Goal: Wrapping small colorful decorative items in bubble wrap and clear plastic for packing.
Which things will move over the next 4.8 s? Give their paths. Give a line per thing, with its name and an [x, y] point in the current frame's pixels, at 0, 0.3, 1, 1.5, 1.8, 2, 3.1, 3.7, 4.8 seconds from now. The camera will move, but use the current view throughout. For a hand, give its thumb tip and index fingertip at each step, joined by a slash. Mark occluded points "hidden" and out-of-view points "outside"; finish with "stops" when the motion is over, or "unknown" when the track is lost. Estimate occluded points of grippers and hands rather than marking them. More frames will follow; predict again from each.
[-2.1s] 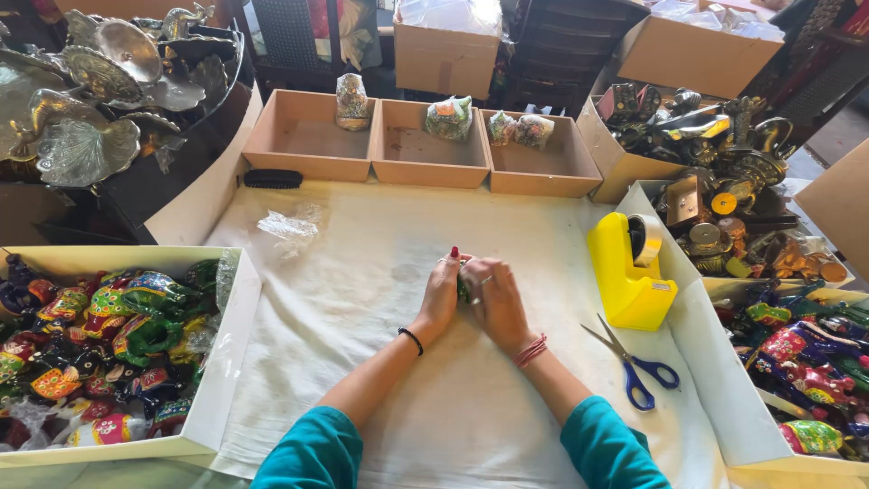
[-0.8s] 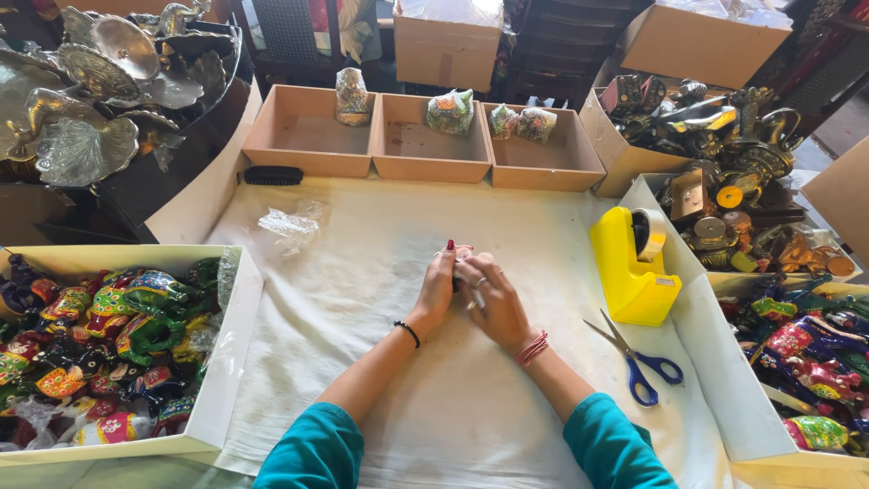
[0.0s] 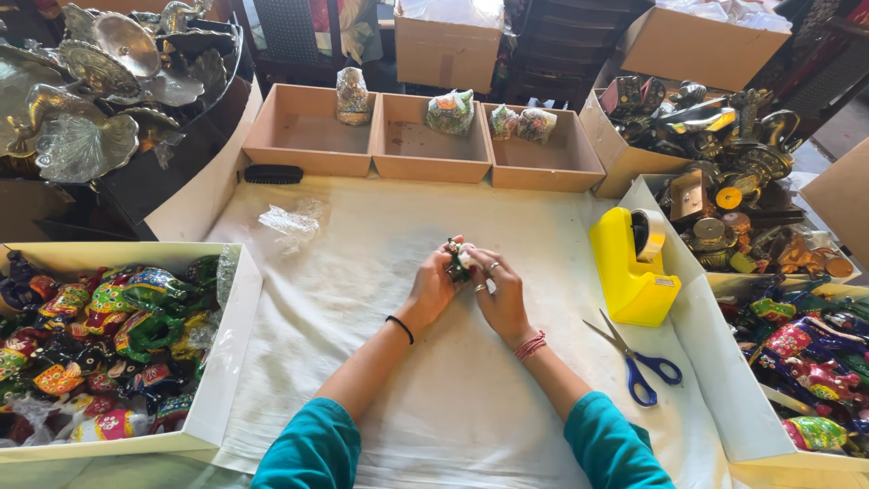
small painted green and red elephant figurine: [456, 262] [463, 261] [471, 262] [461, 259] [467, 260] [463, 257] [462, 279] [467, 270] [467, 265]
small crumpled white wiping cloth: [471, 262] [476, 255] [511, 256] [484, 269] [494, 270] [483, 277] [470, 246] [478, 253] [485, 257]
left hand: [446, 254]/[460, 238] [458, 247]/[466, 242] [467, 256]/[458, 251] [465, 255]/[454, 247] [471, 259]/[462, 247] [463, 255]/[456, 244] [469, 281]/[459, 259] [476, 282]/[464, 253] [478, 279]/[468, 252]
right hand: [476, 269]/[468, 247] [476, 272]/[476, 252] [503, 254]/[509, 245] [482, 277]/[476, 262] [490, 266]/[489, 255] [484, 271]/[475, 259] [480, 286]/[462, 268] [488, 267]/[483, 255] [490, 265]/[489, 250]

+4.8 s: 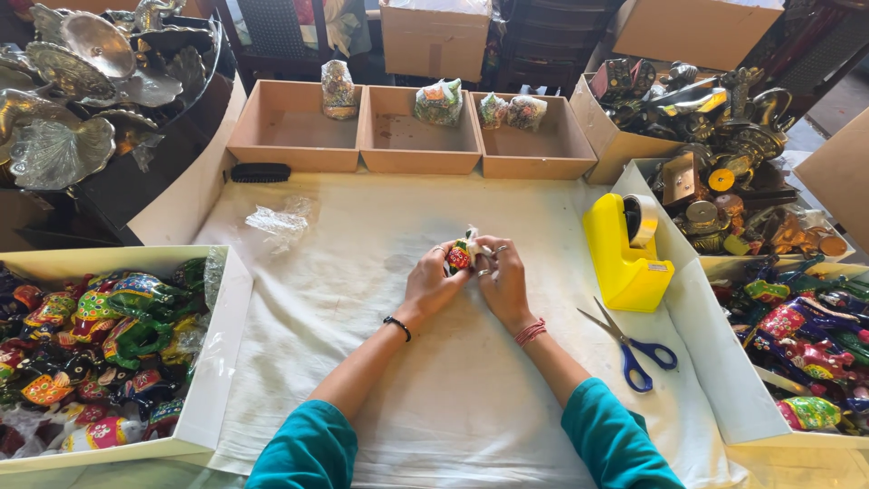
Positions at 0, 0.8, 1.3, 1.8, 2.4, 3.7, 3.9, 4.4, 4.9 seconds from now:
small painted green and red elephant figurine: [459, 255] [458, 246] [444, 234] [445, 259] stops
small crumpled white wiping cloth: [477, 247] [484, 251] [480, 253] [507, 244] [526, 243] stops
left hand: [471, 269]/[459, 242] [467, 259]/[456, 236] [448, 247]/[442, 222] [441, 273]/[451, 245] [448, 279]/[443, 228] unknown
right hand: [482, 255]/[480, 239] [484, 252]/[484, 242] [502, 253]/[504, 233] [529, 260]/[520, 244] [461, 276]/[466, 248] [465, 283]/[473, 262] stops

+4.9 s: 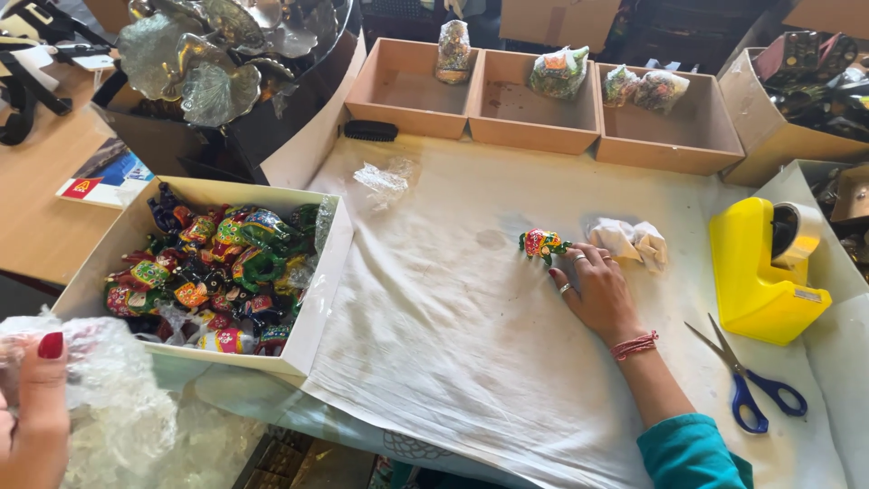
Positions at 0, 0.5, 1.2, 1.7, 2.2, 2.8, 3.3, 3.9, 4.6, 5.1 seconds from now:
thin clear plastic bag: [84, 369] [370, 329] [525, 260] [511, 276] [526, 258] [589, 226] [574, 234] [570, 236] [534, 246] [544, 272]
scrap of clear plastic wrap: [133, 428] [180, 430] [223, 447] [224, 454] hidden hidden hidden hidden hidden hidden
left hand: [55, 361]/[53, 365] [394, 366]/[386, 344] [203, 472]/[210, 455] [209, 479]/[222, 441] [300, 486]/[305, 430] [572, 258]/[542, 252] [534, 225]/[534, 234] [534, 231]/[524, 238] [473, 212]/[482, 222] [514, 248]/[507, 262]
right hand: [558, 276]/[568, 255] [458, 368]/[463, 279] [540, 263]/[529, 250] [527, 280]/[512, 268] [554, 267]/[534, 247] [613, 240]/[592, 226] [605, 242]/[602, 247] [606, 241]/[596, 245] [596, 239]/[584, 258] [605, 257]/[599, 270]

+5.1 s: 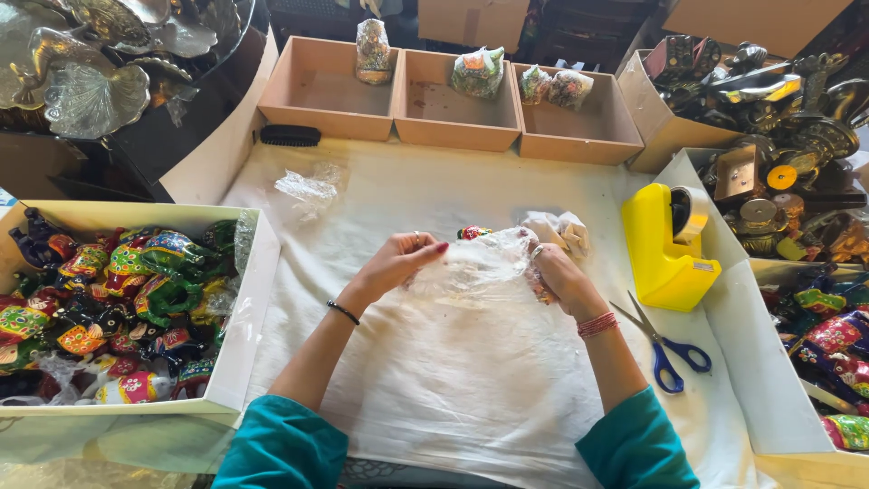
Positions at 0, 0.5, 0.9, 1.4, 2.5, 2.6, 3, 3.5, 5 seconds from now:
thin clear plastic bag: [475, 269] [460, 286] [454, 288] [461, 284] [464, 265] [463, 265] [457, 268] [450, 265] [453, 297]
left hand: [444, 248]/[438, 262] [436, 259]/[426, 268] [433, 258]/[418, 273] [420, 272]/[420, 271] [428, 257]/[429, 265] [430, 254]/[431, 263] [413, 276]/[408, 275] [402, 272]/[397, 271] [463, 278]/[453, 271]
right hand: [530, 248]/[525, 261] [493, 280]/[512, 298] [434, 304]/[437, 282] [424, 321]/[423, 304] [461, 281]/[452, 264] [459, 284]/[452, 265] [450, 290]/[450, 258] [430, 315]/[433, 276] [472, 263]/[470, 261]

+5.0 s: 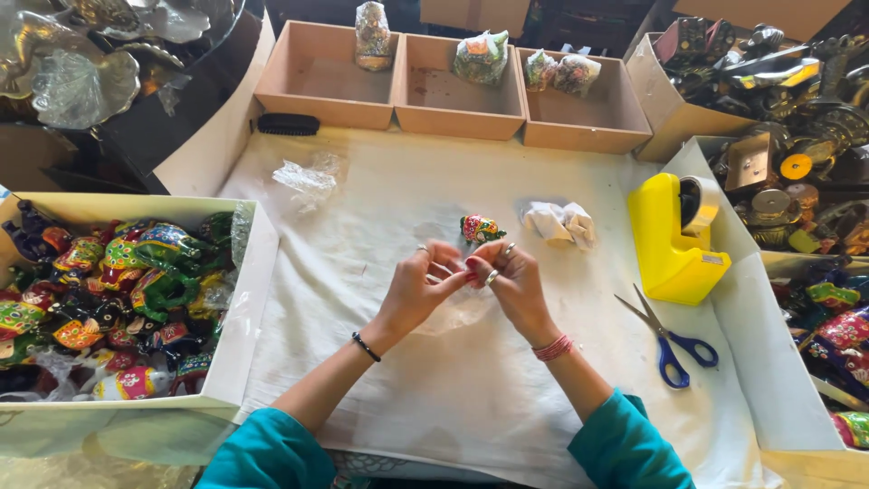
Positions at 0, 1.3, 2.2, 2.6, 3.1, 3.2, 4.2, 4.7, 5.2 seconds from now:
thin clear plastic bag: [458, 293] [481, 290] [476, 260] [475, 266] [468, 280] [465, 277] [464, 284] [462, 289] [462, 305]
left hand: [468, 275]/[458, 267] [465, 286]/[463, 261] [451, 265]/[454, 267] [463, 277]/[472, 273] [459, 259]/[455, 271] [457, 253]/[452, 263] [462, 264]/[460, 254] stops
right hand: [477, 259]/[476, 257] [464, 314]/[454, 302] [507, 237]/[504, 239] [503, 240]/[504, 242] [490, 250]/[493, 245] [495, 247]/[500, 238] [495, 251]/[491, 251] [490, 254]/[492, 230] [481, 267]/[477, 260]

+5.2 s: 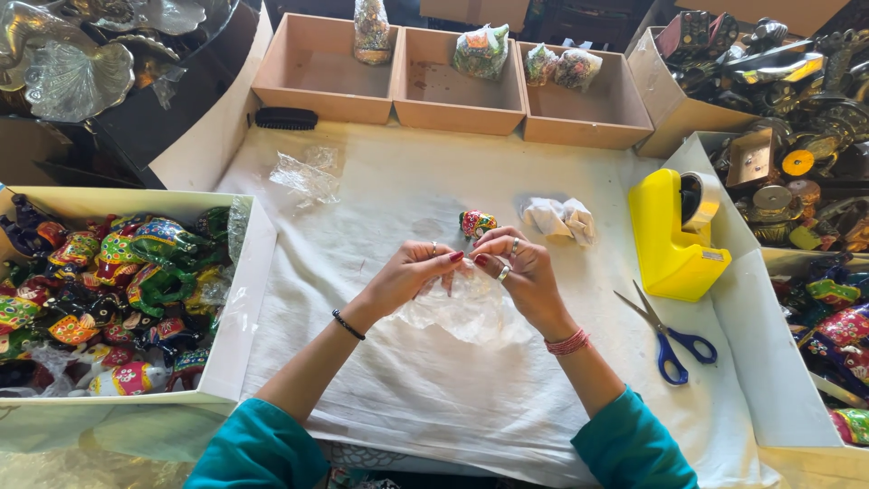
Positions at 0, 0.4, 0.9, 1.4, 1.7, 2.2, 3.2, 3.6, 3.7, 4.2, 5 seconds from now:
thin clear plastic bag: [459, 302] [450, 310] [452, 304] [395, 325] [420, 326] [457, 299] [457, 314] [456, 315] [455, 318] stops
left hand: [456, 257]/[466, 270] [449, 239]/[449, 254] [426, 226]/[433, 237] [438, 242]/[447, 258] [415, 225]/[438, 235] [446, 251]/[451, 248] [458, 271]/[463, 263] [463, 280]/[465, 274] [464, 283]/[465, 277] [459, 267]/[454, 260] [457, 267]/[452, 261]
right hand: [478, 263]/[475, 256] [462, 277]/[463, 267] [471, 281]/[461, 243] [436, 291]/[449, 233] [452, 283]/[454, 280] [482, 255]/[499, 217] [481, 262]/[478, 251] [483, 253]/[485, 251] [485, 254]/[484, 253] [480, 256]/[481, 255] [468, 268]/[469, 266]

